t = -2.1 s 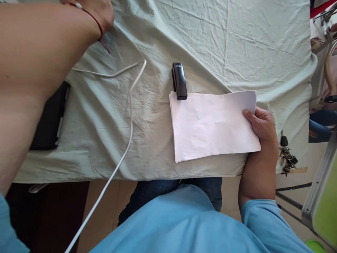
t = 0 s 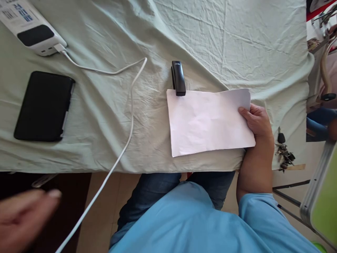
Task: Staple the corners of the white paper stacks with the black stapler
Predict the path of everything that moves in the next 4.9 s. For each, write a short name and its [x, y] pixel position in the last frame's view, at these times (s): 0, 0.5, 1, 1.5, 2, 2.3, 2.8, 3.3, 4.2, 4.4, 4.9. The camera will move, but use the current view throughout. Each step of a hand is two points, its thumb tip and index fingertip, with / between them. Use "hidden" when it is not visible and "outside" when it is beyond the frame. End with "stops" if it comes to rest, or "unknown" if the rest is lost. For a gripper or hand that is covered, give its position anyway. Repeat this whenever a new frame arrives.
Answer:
white paper stack: [210, 121] [211, 121] [213, 121] [210, 126] [212, 125] [212, 125] [213, 127] [208, 127] [210, 128] [209, 129] [206, 130]
right hand: [236, 107]/[235, 109] [237, 110]/[238, 110] [239, 107]/[241, 106] [241, 109]/[242, 108] [240, 108]/[241, 107] [242, 107]/[243, 106] [242, 108]/[243, 109] [239, 109]/[242, 112] [240, 111]/[244, 113] [240, 111]/[243, 115] [239, 110]/[242, 118]

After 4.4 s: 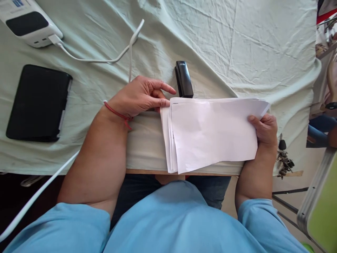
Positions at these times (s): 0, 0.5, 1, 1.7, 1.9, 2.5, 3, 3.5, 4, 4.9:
white paper stack: [213, 133] [209, 134] [203, 134] [228, 102] [224, 97] [233, 101] [225, 126] [211, 140] [207, 137] [209, 133]
left hand: [173, 105]/[176, 96] [185, 104]/[181, 100] [178, 108]/[176, 110] [195, 109]/[190, 102] [192, 98]/[187, 97] [194, 109]/[188, 98] [184, 97]/[181, 96] [180, 105]/[186, 107] [177, 106]/[183, 109] [172, 100]/[179, 100]
right hand: [246, 117]/[248, 120] [245, 116]/[246, 123] [244, 121]/[242, 115] [255, 116]/[260, 107] [245, 119]/[250, 105] [252, 122]/[257, 108] [247, 132]/[252, 123] [249, 121]/[245, 123] [241, 105]/[241, 113] [247, 105]/[245, 111]

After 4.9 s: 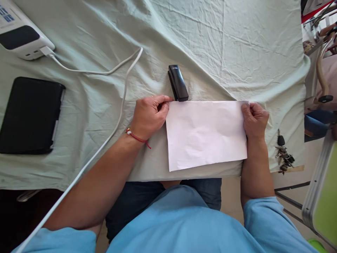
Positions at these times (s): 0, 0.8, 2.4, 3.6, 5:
white paper stack: [207, 134] [207, 134] hidden [213, 141] [216, 109]
black stapler: [178, 83] [178, 83] [179, 76] stops
left hand: [167, 103]/[174, 103] [168, 106]/[186, 97] [171, 101]/[167, 84] [179, 119]/[174, 119] unknown

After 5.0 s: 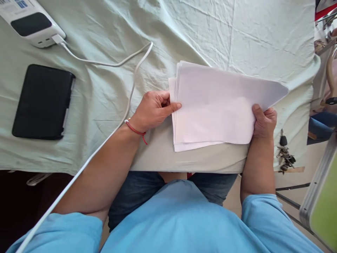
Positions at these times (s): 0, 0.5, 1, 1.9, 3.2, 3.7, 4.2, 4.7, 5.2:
white paper stack: [220, 106] [219, 106] [217, 104] [215, 115] [213, 115] [215, 112] [215, 113] [215, 113] [215, 110]

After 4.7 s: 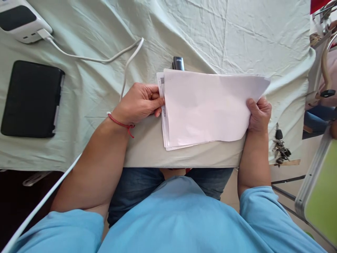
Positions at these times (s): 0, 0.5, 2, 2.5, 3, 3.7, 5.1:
white paper stack: [210, 108] [210, 105] [209, 106] [210, 104] [213, 101] [225, 89] [211, 126]
left hand: [178, 103]/[165, 106] [177, 95]/[152, 83] [172, 90]/[159, 88] [176, 94]/[168, 88] [173, 93]/[165, 79] [183, 109]/[173, 100] [171, 103]/[174, 106]
right hand: [248, 100]/[247, 97] [247, 100]/[246, 96] [245, 103]/[245, 98] [240, 102]/[243, 101] [238, 109]/[247, 99] [235, 116]/[250, 93] [240, 106]/[239, 108]

